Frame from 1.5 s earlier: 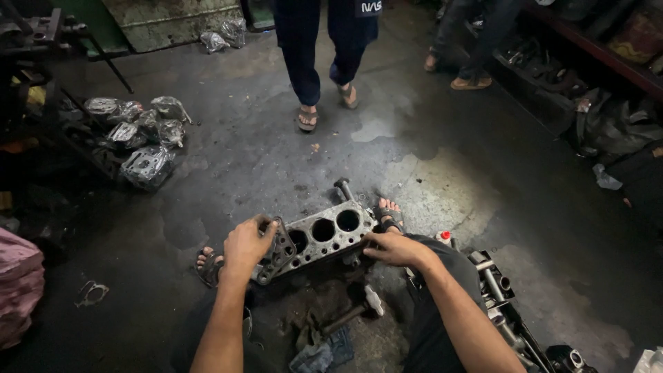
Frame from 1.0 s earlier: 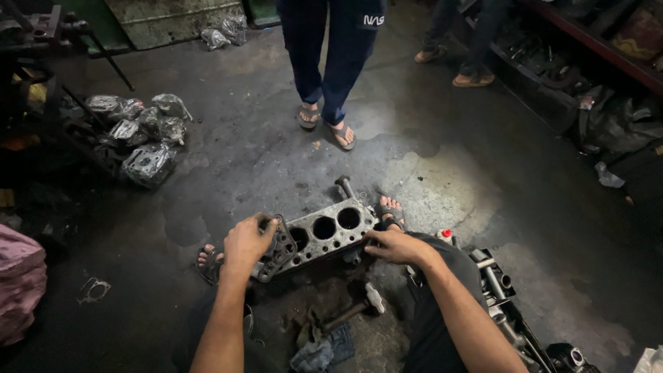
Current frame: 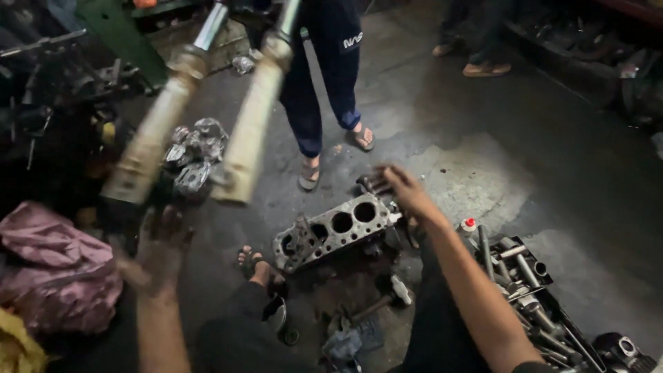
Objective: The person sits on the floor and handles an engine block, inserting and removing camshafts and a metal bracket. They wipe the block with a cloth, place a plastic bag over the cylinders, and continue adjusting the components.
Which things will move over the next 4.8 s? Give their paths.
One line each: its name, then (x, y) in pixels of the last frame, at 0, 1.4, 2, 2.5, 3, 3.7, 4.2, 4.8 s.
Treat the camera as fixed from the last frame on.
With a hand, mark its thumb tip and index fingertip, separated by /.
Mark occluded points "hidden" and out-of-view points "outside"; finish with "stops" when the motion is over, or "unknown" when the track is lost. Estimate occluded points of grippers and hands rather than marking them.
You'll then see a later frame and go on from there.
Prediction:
dark triangular metal plate with holes: (299, 243) (299, 243) (299, 243) (299, 243) (299, 243) (296, 245) (261, 208) (370, 218)
motorcycle front fork assembly: (230, 67) (328, 185) (342, 238) (358, 235) (354, 230) (351, 222) (349, 219) (338, 197)
left hand: (111, 234)/(150, 208) (301, 227)/(311, 232) (305, 251)/(317, 244) (330, 238)/(339, 229) (307, 260)/(283, 239) (298, 257)/(284, 252) (257, 221)/(262, 216) (346, 231)/(345, 208)
right hand: (385, 170)/(373, 169) (385, 203)/(377, 207) (378, 217)/(365, 224) (420, 179)/(388, 191) (420, 180)/(388, 201) (406, 177)/(381, 194) (410, 183)/(402, 164) (346, 248)/(356, 198)

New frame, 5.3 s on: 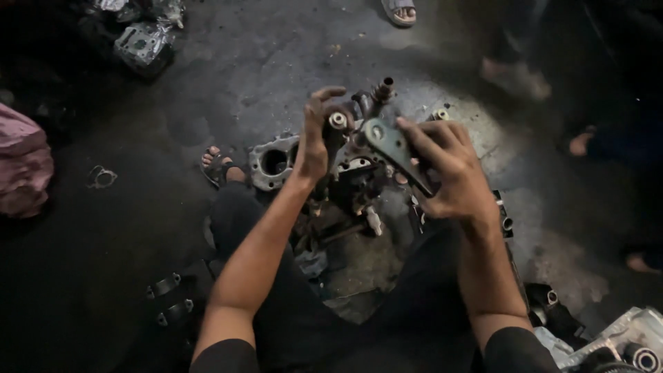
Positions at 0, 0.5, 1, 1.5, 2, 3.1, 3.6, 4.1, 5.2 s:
dark triangular metal plate with holes: (402, 155) (377, 190) (383, 197) (397, 205) (400, 206) (394, 193) (418, 200) (377, 200) (393, 204)
motorcycle front fork assembly: (357, 140) (372, 161) (368, 172) (374, 183) (376, 188) (368, 174) (370, 178) (362, 179) (372, 204)
left hand: (305, 104)/(344, 90) (326, 159)/(349, 159) (336, 174)/(347, 173) (321, 191)/(334, 192) (321, 200)/(331, 200) (320, 180)/(334, 178) (295, 195)/(340, 170) (338, 245)/(334, 157) (333, 256)/(329, 227)
right hand: (405, 183)/(403, 118) (396, 211)/(366, 158) (406, 227)/(397, 184) (466, 183)/(432, 182) (461, 189)/(432, 190) (482, 192)/(465, 184) (415, 226)/(436, 192) (408, 197)/(385, 181) (466, 216)/(435, 208)

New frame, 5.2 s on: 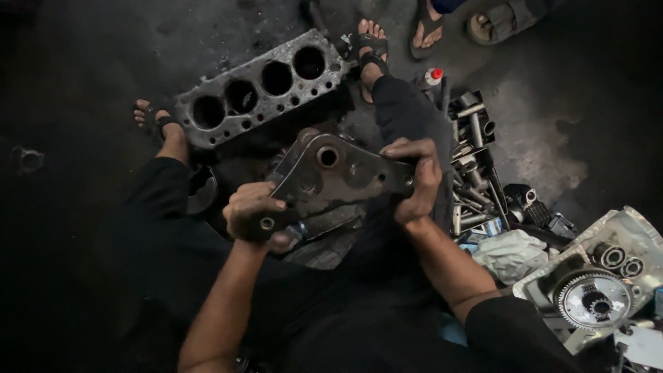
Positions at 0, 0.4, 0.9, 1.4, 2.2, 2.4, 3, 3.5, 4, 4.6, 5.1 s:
dark triangular metal plate with holes: (334, 178) (339, 191) (345, 208) (343, 206) (346, 200) (339, 191) (325, 168) (328, 166) (327, 154) (326, 130) (324, 134)
motorcycle front fork assembly: (321, 161) (316, 157) (315, 167) (309, 167) (311, 167) (314, 160) (317, 154) (310, 149) (315, 142) (317, 119) (317, 124)
left hand: (282, 234)/(274, 199) (261, 237)/(274, 206) (267, 251)/(286, 229) (269, 252)/(288, 233) (272, 258)/(277, 224) (268, 237)/(272, 218) (246, 213)/(269, 181) (251, 212)/(272, 180) (247, 199)/(269, 160) (222, 201)/(259, 130) (222, 203)/(253, 136)
right hand: (433, 160)/(397, 151) (423, 184)/(394, 168) (419, 211)/(422, 186) (486, 217)/(491, 174) (390, 314)/(371, 297) (487, 164)/(463, 140) (408, 185)/(392, 144) (416, 186)/(402, 144) (344, 121)/(295, 116) (346, 110)/(296, 97) (342, 83)/(291, 110)

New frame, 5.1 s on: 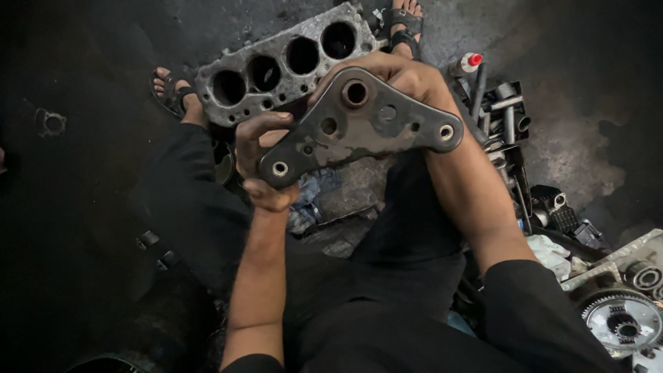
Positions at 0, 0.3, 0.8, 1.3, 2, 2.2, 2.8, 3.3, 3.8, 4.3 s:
dark triangular metal plate with holes: (359, 122) (362, 125) (363, 123) (362, 126) (365, 134) (364, 132) (365, 137) (365, 146) (364, 127) (362, 150)
motorcycle front fork assembly: (352, 110) (354, 113) (354, 110) (355, 113) (354, 120) (354, 119) (355, 123) (353, 129) (356, 118) (354, 139)
left hand: (244, 191)/(281, 118) (244, 194)/(285, 124) (251, 189)/(284, 122) (248, 193)/(283, 124) (258, 197)/(286, 133) (256, 195)/(287, 133) (262, 197)/(288, 136) (273, 190)/(288, 142) (277, 164)/(292, 125) (277, 187)/(301, 155)
right hand: (387, 65)/(324, 92) (391, 118)/(327, 88) (392, 113)/(333, 97) (396, 128)/(352, 90) (390, 121)/(338, 92) (391, 112)/(340, 77) (394, 137)/(333, 111) (385, 150)/(332, 114) (383, 107)/(339, 69) (489, 93)/(437, 95)

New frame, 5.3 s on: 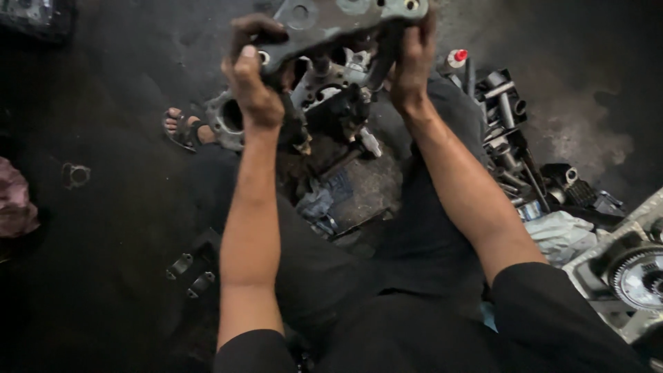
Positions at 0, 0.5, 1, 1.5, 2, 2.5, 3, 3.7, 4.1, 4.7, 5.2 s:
dark triangular metal plate with holes: (331, 16) (343, 52) (319, 94) (316, 91) (342, 91) (354, 69) (341, 72) (351, 71) (293, 42) (305, 36) (316, 43)
motorcycle front fork assembly: (329, 83) (338, 95) (317, 120) (314, 122) (334, 119) (345, 108) (343, 107) (348, 109) (343, 107) (356, 96) (349, 97)
left hand: (248, 51)/(272, 30) (269, 97)/(273, 68) (236, 142)/(249, 131) (247, 153)/(245, 138) (264, 144)/(264, 135) (273, 108)/(290, 103) (265, 113)/(283, 84) (355, 127)/(281, 42) (332, 79)/(281, 49) (330, 72)/(279, 53) (336, 80)/(280, 60)
right hand: (412, 21)/outside (386, 70)/(393, 50) (363, 111)/(366, 97) (361, 107)/(355, 106) (385, 111)/(379, 103) (391, 92)/(386, 86) (411, 93)/(417, 55) (414, 91)/(440, 43) (412, 22)/(429, 33) (412, 25)/(444, 58) (412, 44)/(430, 42)

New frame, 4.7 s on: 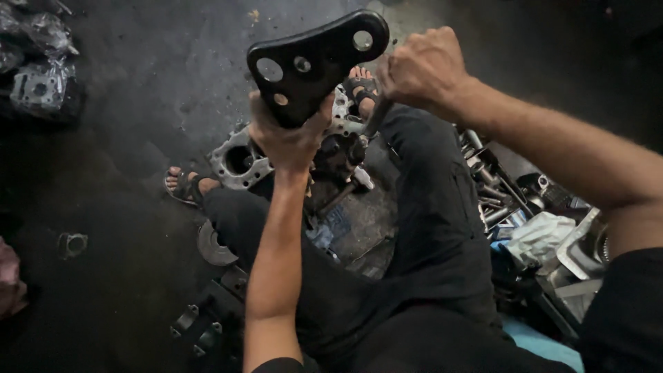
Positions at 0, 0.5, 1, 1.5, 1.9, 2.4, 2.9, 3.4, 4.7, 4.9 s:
dark triangular metal plate with holes: (308, 70) (317, 75) (336, 76) (322, 79) (316, 76) (334, 74) (334, 84) (346, 124) (350, 132) (352, 131)
motorcycle front fork assembly: (347, 124) (341, 126) (345, 128) (342, 126) (337, 123) (338, 125) (332, 129) (341, 141) (346, 141) (347, 141)
left hand: (329, 96)/(288, 86) (335, 101)/(289, 91) (344, 103)/(293, 85) (337, 107)/(289, 95) (333, 101)/(290, 90) (336, 104)/(292, 68) (332, 117)/(296, 68) (289, 161)/(290, 135) (293, 172)/(304, 155) (294, 172)/(307, 158)
right hand: (384, 63)/(414, 85) (387, 78)/(401, 76) (377, 76)/(388, 71) (389, 76)/(402, 71) (373, 79)/(376, 69) (395, 83)/(365, 104) (390, 86)/(360, 95) (413, 121)/(395, 102) (428, 115)/(403, 106) (427, 114)/(407, 106)

